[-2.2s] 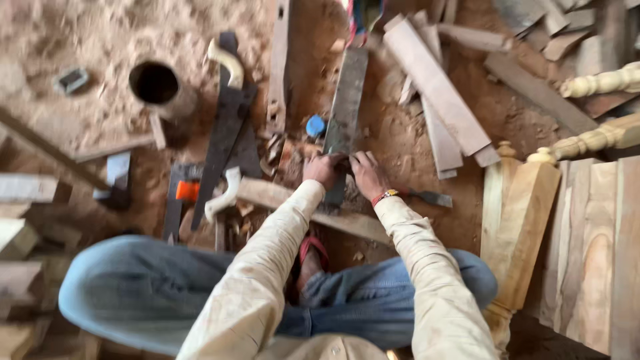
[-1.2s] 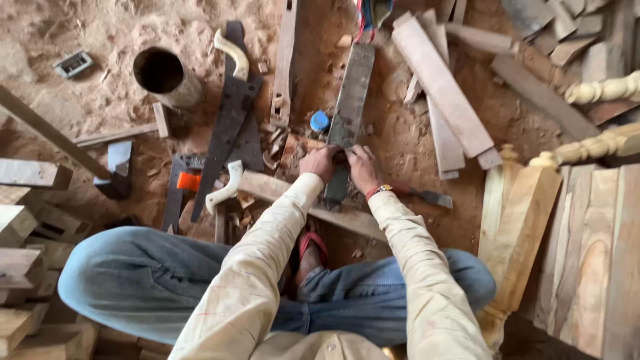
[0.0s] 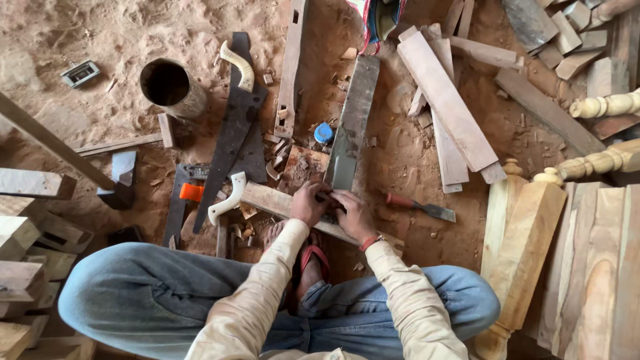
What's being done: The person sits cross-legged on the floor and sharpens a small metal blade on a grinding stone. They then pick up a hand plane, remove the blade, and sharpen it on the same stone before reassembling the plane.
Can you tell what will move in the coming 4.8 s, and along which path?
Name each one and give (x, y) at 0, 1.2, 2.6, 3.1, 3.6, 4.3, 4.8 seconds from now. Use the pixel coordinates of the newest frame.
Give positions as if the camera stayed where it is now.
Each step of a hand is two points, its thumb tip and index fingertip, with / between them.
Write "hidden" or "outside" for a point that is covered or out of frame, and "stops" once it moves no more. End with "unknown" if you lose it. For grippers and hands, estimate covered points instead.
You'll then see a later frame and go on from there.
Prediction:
small dark metal blade: (331, 201) (341, 164) (335, 185) (336, 184) (340, 186) (347, 166) (344, 163)
left hand: (331, 194)/(330, 186) (339, 162)/(336, 157) (337, 182)/(333, 175) (336, 183)/(336, 179) (342, 184)/(337, 176) (345, 165)/(349, 155) (343, 162)/(343, 155)
right hand: (339, 210)/(333, 195) (345, 170)/(341, 156) (348, 191)/(340, 184) (348, 194)/(340, 182) (350, 192)/(344, 183) (353, 171)/(350, 164) (358, 166)/(349, 161)

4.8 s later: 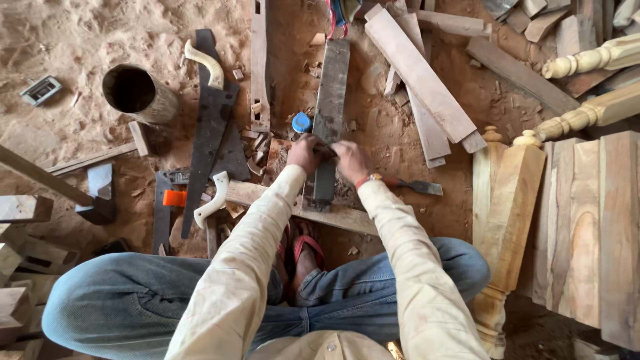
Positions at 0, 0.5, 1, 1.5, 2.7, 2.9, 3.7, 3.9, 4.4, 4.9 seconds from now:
small dark metal blade: (326, 151) (321, 150) (318, 149) (320, 151) (322, 182) (324, 168) (323, 179) (324, 168) (326, 178) (327, 176)
left hand: (325, 151)/(324, 143) (321, 154)/(324, 145) (318, 151)/(319, 141) (323, 154)/(322, 146) (313, 184)/(319, 180) (311, 174)/(312, 159) (312, 183)/(314, 181) (307, 180)/(308, 167) (309, 176)/(310, 173) (311, 178)/(310, 178)
right hand: (340, 152)/(331, 148) (336, 155)/(330, 153) (333, 153)/(328, 150) (330, 150)/(328, 149) (330, 189)/(326, 184) (329, 172)/(331, 174) (331, 180)/(326, 175) (325, 174)/(327, 167) stops

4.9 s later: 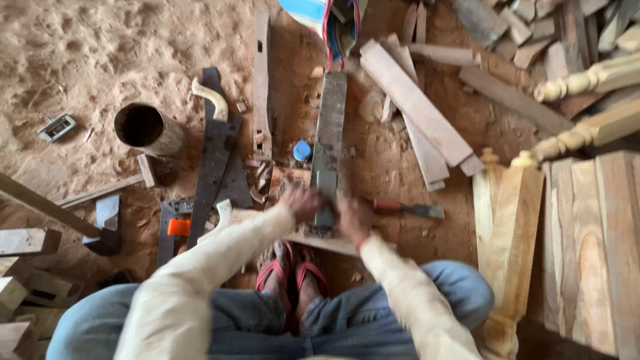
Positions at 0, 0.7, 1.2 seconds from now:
small dark metal blade: (329, 202) (334, 180) (337, 179)
left hand: (314, 204)/(312, 205) (319, 183)/(317, 181) (325, 176)/(324, 176)
right hand: (331, 200)/(325, 195) (330, 182)/(327, 172) (334, 181)/(331, 172)

